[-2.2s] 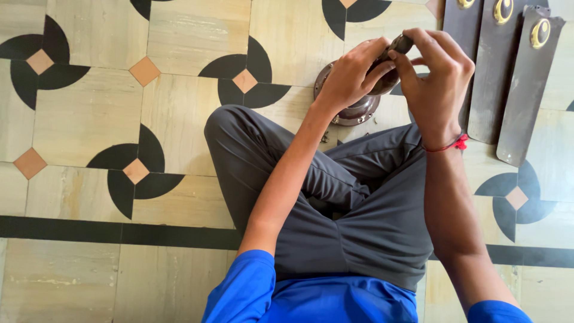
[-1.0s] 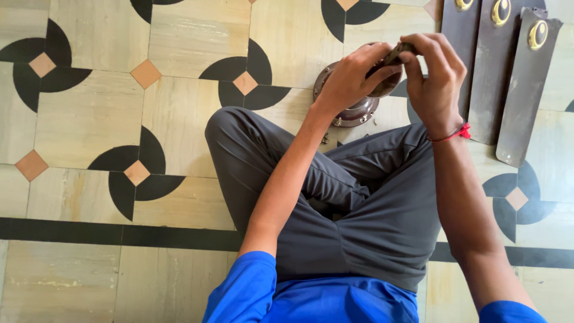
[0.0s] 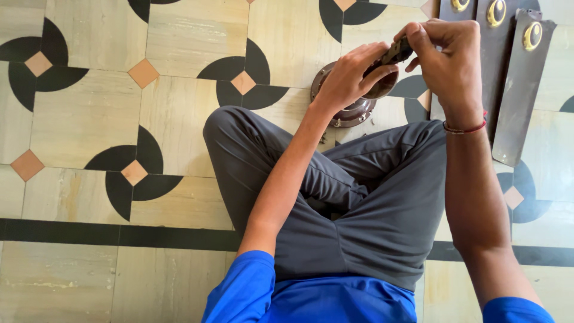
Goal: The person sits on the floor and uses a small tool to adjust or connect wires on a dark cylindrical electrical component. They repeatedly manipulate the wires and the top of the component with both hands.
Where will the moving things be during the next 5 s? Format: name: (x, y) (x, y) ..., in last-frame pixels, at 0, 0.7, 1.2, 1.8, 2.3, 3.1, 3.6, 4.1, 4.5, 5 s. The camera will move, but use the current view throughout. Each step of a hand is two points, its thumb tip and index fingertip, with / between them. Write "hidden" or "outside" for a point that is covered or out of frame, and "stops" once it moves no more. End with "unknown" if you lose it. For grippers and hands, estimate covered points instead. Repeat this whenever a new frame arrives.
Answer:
dark brown ceiling fan motor with downrod and canopy: (359, 89) (358, 89) (360, 87) (370, 82) (372, 80) (371, 82) (372, 82) stops
small black rubber bushing: (404, 47) (417, 35) (432, 46) (412, 84) (375, 106) (348, 139) (356, 139) stops
left hand: (392, 70)/(386, 49) (390, 71)/(387, 50) (390, 66)/(385, 48) (383, 66)/(386, 41) (379, 67)/(384, 39) (383, 66)/(383, 33) (395, 44)/(398, 32) (400, 49)/(396, 44) (398, 48)/(396, 45) (399, 45)/(396, 40)
right hand: (412, 26)/(399, 37) (435, 9)/(407, 36) (451, 28)/(423, 44) (417, 76)/(406, 77) (372, 114)/(375, 104) (348, 134)/(355, 133) (398, 69)/(426, 42) (397, 56)/(411, 38) stops

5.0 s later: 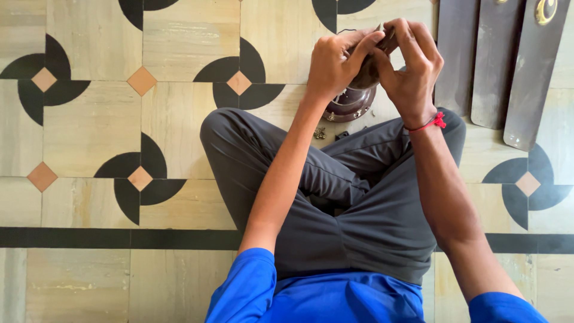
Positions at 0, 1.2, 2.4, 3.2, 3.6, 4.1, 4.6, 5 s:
left hand: (377, 36)/(377, 30) (372, 50)/(378, 24) (367, 49)/(372, 32) (367, 45)/(370, 36) (370, 48)/(371, 40) (366, 46)/(369, 44) (367, 44)/(368, 44) (364, 50)/(366, 41)
right hand: (381, 49)/(389, 29) (387, 36)/(381, 36) (388, 44)/(385, 29) (375, 52)/(376, 45) (375, 55)/(376, 47) (373, 56)/(374, 47) (372, 59)/(375, 49) (369, 54)/(373, 40)

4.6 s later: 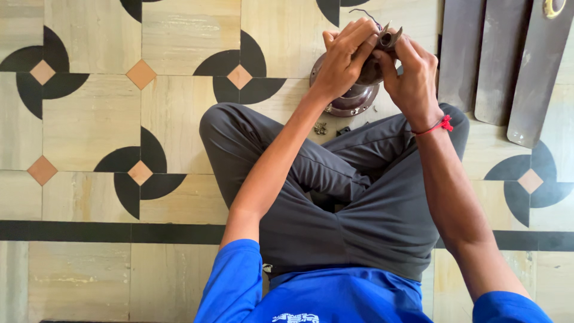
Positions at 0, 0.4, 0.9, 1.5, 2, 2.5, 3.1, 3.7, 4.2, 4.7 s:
dark brown ceiling fan motor with downrod and canopy: (357, 74) (361, 73) (364, 73) (367, 72) (369, 73) (366, 73) (364, 71) (365, 68) (362, 69) (360, 70)
left hand: (375, 37)/(376, 37) (372, 42)/(374, 33) (375, 48)/(383, 34) (371, 68)/(381, 55) (370, 68)/(377, 58) (372, 63)/(377, 54) (376, 61)/(378, 52) (379, 54)/(380, 42) (381, 55)/(382, 49) (382, 57)/(377, 49)
right hand: (380, 52)/(384, 41) (377, 47)/(382, 32) (381, 56)/(390, 39) (379, 73)/(389, 58) (378, 74)/(389, 61) (385, 71)/(389, 59) (385, 66)/(389, 54) (384, 65)/(392, 52) (385, 65)/(390, 46) (387, 62)/(391, 29)

